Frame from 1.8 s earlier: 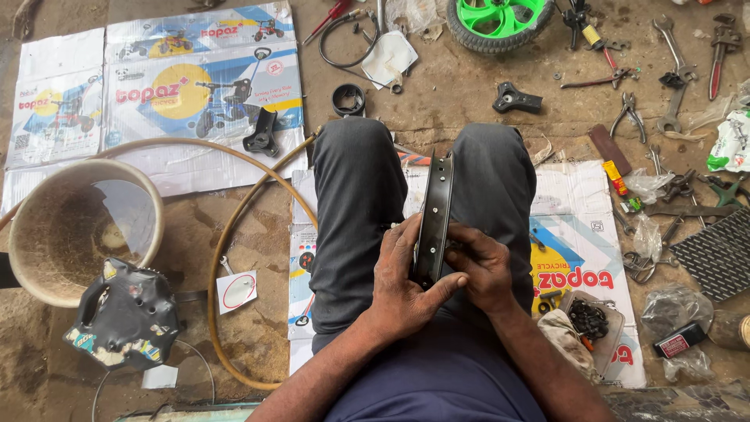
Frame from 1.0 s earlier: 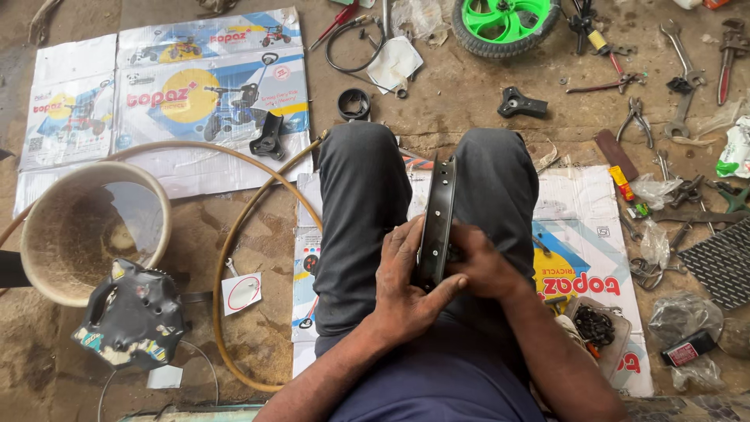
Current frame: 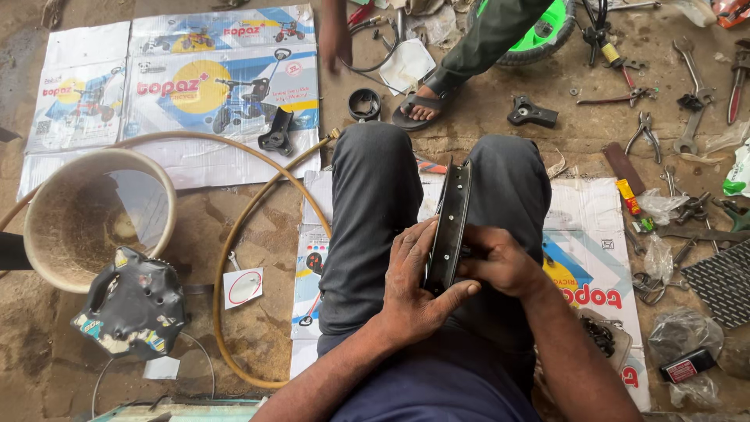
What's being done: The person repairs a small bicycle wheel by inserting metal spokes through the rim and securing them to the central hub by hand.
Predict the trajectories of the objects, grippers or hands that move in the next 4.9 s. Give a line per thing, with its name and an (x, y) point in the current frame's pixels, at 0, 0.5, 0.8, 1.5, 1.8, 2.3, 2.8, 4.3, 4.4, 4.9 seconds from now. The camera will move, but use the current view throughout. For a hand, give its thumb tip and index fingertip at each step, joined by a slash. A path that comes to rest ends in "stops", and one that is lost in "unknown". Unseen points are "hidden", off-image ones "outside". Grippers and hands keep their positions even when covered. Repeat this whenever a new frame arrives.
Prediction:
left hand: (477, 289)/(440, 221) (468, 277)/(437, 217) (473, 285)/(438, 219) (464, 279)/(436, 220) (470, 258)/(444, 202) (454, 296)/(437, 245) (476, 282)/(440, 217) (474, 282)/(440, 217) (474, 283)/(442, 218) (444, 245)/(444, 216)
right hand: (459, 268)/(444, 243) (441, 254)/(446, 232) (457, 266)/(438, 242) (441, 249)/(443, 235) (452, 269)/(459, 237) (465, 237)/(468, 227) (468, 231)/(451, 221) (450, 265)/(436, 243) (464, 261)/(440, 242) (450, 261)/(457, 239)

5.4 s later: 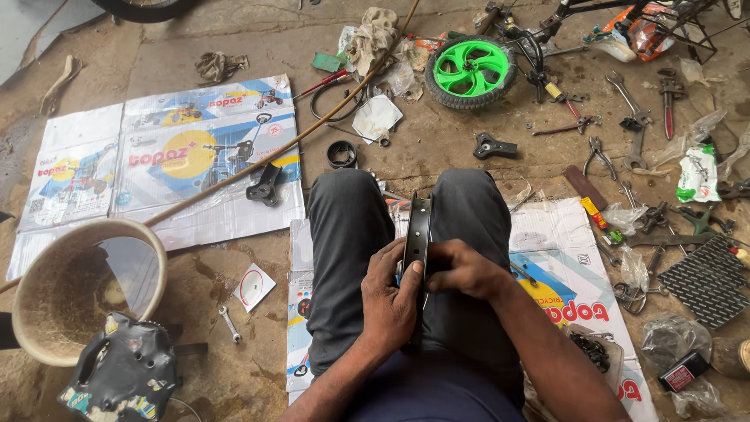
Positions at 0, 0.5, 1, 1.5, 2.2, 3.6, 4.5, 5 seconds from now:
small black spoked bicycle wheel: (416, 256) (419, 260) (423, 260) (422, 262) (417, 257) (418, 260) (423, 278) (419, 282)
left hand: (417, 265)/(410, 242) (421, 299)/(415, 279) (421, 271)/(423, 252) (396, 268)/(420, 262) (420, 279)/(416, 271) (420, 280)/(408, 265) (401, 280)/(425, 284) (397, 287)/(419, 299)
right hand: (428, 288)/(412, 270) (432, 269)/(435, 257) (436, 241)/(438, 232) (445, 243)/(442, 239) (444, 264)/(448, 255) (422, 299)/(411, 269) (428, 304)/(423, 288) (403, 292)/(411, 275)

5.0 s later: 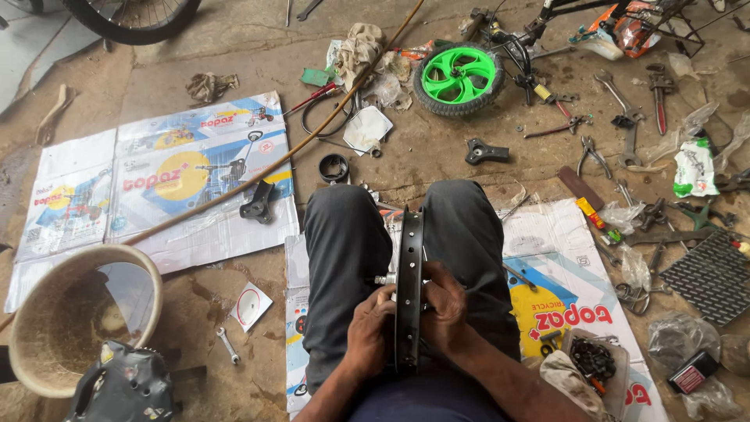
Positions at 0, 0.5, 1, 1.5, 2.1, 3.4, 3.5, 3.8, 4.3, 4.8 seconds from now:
small black spoked bicycle wheel: (408, 287) (411, 282) (410, 284) (410, 287) (409, 278) (405, 282) (412, 285) (434, 283) (451, 284) (424, 274)
round metal spoke key: hidden hidden hidden hidden hidden hidden hidden (445, 328) (483, 337) (455, 347)
left hand: (386, 293)/(409, 304) (394, 272)/(414, 291) (408, 277)/(413, 293) (402, 277)/(412, 297) (391, 279)/(412, 286) (391, 298)/(380, 276) (392, 299)/(383, 279) (405, 300)/(402, 291) (417, 309)/(418, 291) (405, 313)/(396, 285)
right hand: (392, 298)/(399, 281) (389, 302)/(400, 279) (402, 304)/(409, 280) (409, 313)/(401, 283) (416, 303)/(414, 277) (405, 316)/(399, 283) (404, 320)/(403, 286) (435, 346)/(441, 311) (506, 338)/(481, 320) (483, 336)/(452, 330)

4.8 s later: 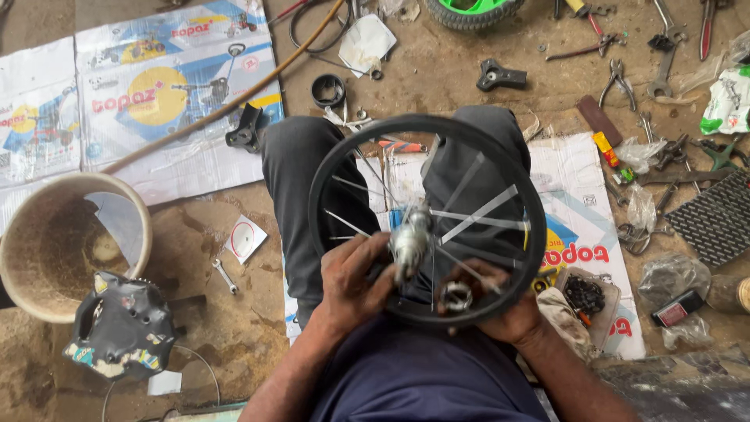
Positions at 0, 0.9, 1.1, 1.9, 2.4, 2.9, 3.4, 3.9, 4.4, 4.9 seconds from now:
small black spoked bicycle wheel: (427, 223) (389, 220) (406, 212) (416, 214) (411, 215) (403, 228) (398, 200) (407, 195) (405, 213) (374, 196)
round metal spoke key: (457, 298) (430, 275) (448, 269) (460, 254) (451, 266) (469, 242) (456, 234) (487, 245) (525, 218) hidden
left hand: (404, 268)/(395, 239) (380, 256)/(365, 236) (402, 253)/(383, 230) (413, 244)/(394, 218) (383, 200)/(395, 167) (378, 217)/(380, 193) (398, 260)/(390, 218) (410, 264)/(396, 239) (394, 270)/(382, 272) (417, 269)/(422, 270)
right hand: (489, 288)/(455, 280) (502, 259)/(501, 232) (468, 256)/(507, 206) (464, 239)/(528, 193) (445, 277)/(454, 250) (470, 229)/(473, 222) (441, 214)/(441, 211) (482, 224)/(481, 223) (536, 197)/(511, 200) (409, 266)/(404, 248)

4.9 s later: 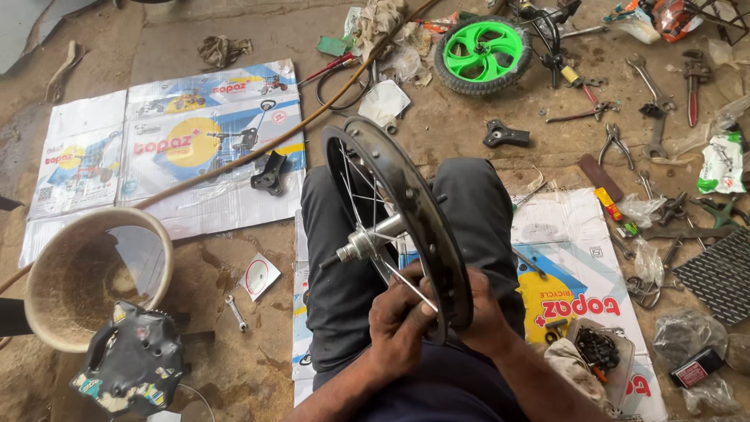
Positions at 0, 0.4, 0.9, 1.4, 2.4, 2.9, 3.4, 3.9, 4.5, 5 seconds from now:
small black spoked bicycle wheel: (396, 232) (368, 281) (396, 274) (396, 272) (365, 278) (372, 276) (384, 256) (395, 239) (387, 195) (385, 182)
left hand: (434, 301)/(438, 303) (324, 314)/(326, 295) (436, 319)/(454, 287) (451, 322)/(464, 277) (430, 313)/(426, 299) (431, 300)/(423, 303) unknown
right hand: (425, 300)/(421, 283) (431, 294)/(413, 285) (445, 311)/(443, 304) (468, 326)/(462, 317) (512, 266)/(511, 266) (527, 241)/(531, 239) (437, 174)/(432, 162) (451, 177)/(453, 178) (496, 189)/(497, 183) (471, 194)/(475, 184)

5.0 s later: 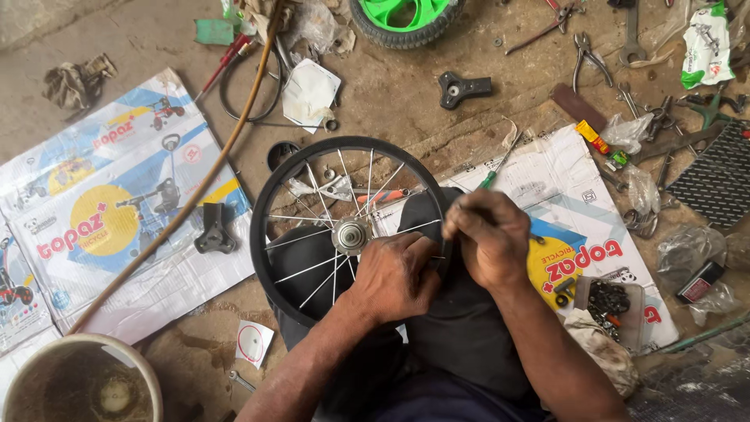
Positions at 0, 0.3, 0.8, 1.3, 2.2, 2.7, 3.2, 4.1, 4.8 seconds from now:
small black spoked bicycle wheel: (350, 234) (353, 232) (352, 232) (352, 231) (347, 238) (298, 268) (237, 301) (248, 319) (205, 330)
left hand: (432, 270)/(431, 254) (430, 258)/(426, 243) (432, 251)/(424, 243) (431, 255)/(427, 244) (427, 262)/(422, 255) (385, 296)/(380, 290) (333, 314)/(334, 294) (352, 319)/(348, 307) (305, 322)/(293, 322)
right hand: (461, 216)/(463, 204) (468, 258)/(470, 246) (458, 258)/(465, 236) (458, 246)/(453, 229) (442, 247)/(439, 237) (410, 296)/(408, 292) (398, 195)/(394, 195) (371, 195)/(373, 196) (359, 160)/(361, 156)

